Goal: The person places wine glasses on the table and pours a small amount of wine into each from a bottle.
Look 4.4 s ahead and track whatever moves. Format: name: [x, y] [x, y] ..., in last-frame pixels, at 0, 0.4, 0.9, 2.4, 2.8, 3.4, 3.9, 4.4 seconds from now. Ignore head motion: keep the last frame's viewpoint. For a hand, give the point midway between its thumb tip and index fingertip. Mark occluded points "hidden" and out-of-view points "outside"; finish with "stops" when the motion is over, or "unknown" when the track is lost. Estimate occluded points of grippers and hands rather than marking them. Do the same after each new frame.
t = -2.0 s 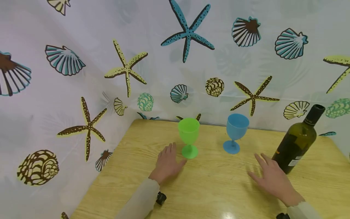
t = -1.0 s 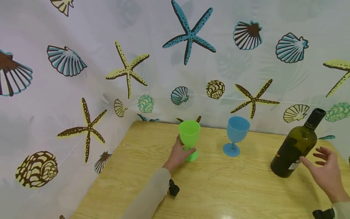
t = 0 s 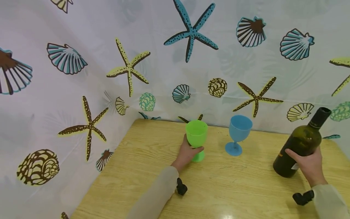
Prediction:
green plastic wine glass: [196, 139] [201, 141] [207, 145] [218, 152] stops
dark green wine bottle: [299, 146] [298, 147] [292, 148] [273, 153] [274, 153] [277, 152] stops
left hand: [187, 136] [191, 138] [196, 143] [205, 148] stops
right hand: [275, 137] [274, 138] [268, 139] [248, 147] [246, 146] [249, 145] stops

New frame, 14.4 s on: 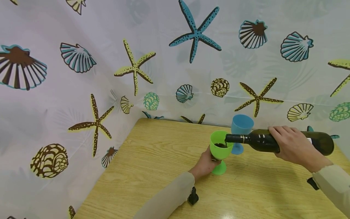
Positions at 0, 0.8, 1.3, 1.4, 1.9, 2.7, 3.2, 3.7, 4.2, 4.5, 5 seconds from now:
green plastic wine glass: [221, 151] [221, 151] [221, 151] [221, 151] [221, 151] [221, 151] [221, 151] [221, 151] [219, 150] [214, 148] [201, 143]
dark green wine bottle: hidden [281, 144] [280, 147] [280, 147] [278, 150] [270, 155] [264, 154] [258, 149] [267, 148] [275, 149] [283, 156]
left hand: [206, 149] [207, 149] [206, 150] [207, 150] [207, 149] [207, 150] [206, 149] [207, 149] [205, 148] [201, 147] [189, 142]

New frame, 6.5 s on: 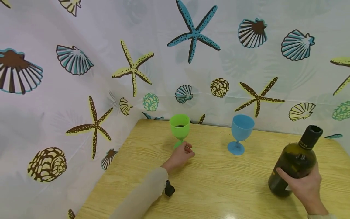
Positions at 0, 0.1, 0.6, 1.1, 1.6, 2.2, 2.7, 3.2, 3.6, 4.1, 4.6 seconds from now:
blue plastic wine glass: [241, 133] [241, 133] [241, 133] [241, 134] [241, 134] [235, 137] [231, 148] [225, 151] [222, 153] stops
dark green wine bottle: [294, 164] [294, 163] [294, 160] [295, 161] [295, 159] [295, 158] [288, 158] [278, 155] [275, 156] [275, 153] [277, 151]
left hand: [183, 146] [190, 145] [217, 135] [223, 132] [224, 131] [219, 134] [216, 142] [210, 145] [207, 146] stops
right hand: [269, 154] [269, 153] [270, 151] [271, 151] [270, 150] [270, 150] [264, 150] [256, 150] [250, 148] stops

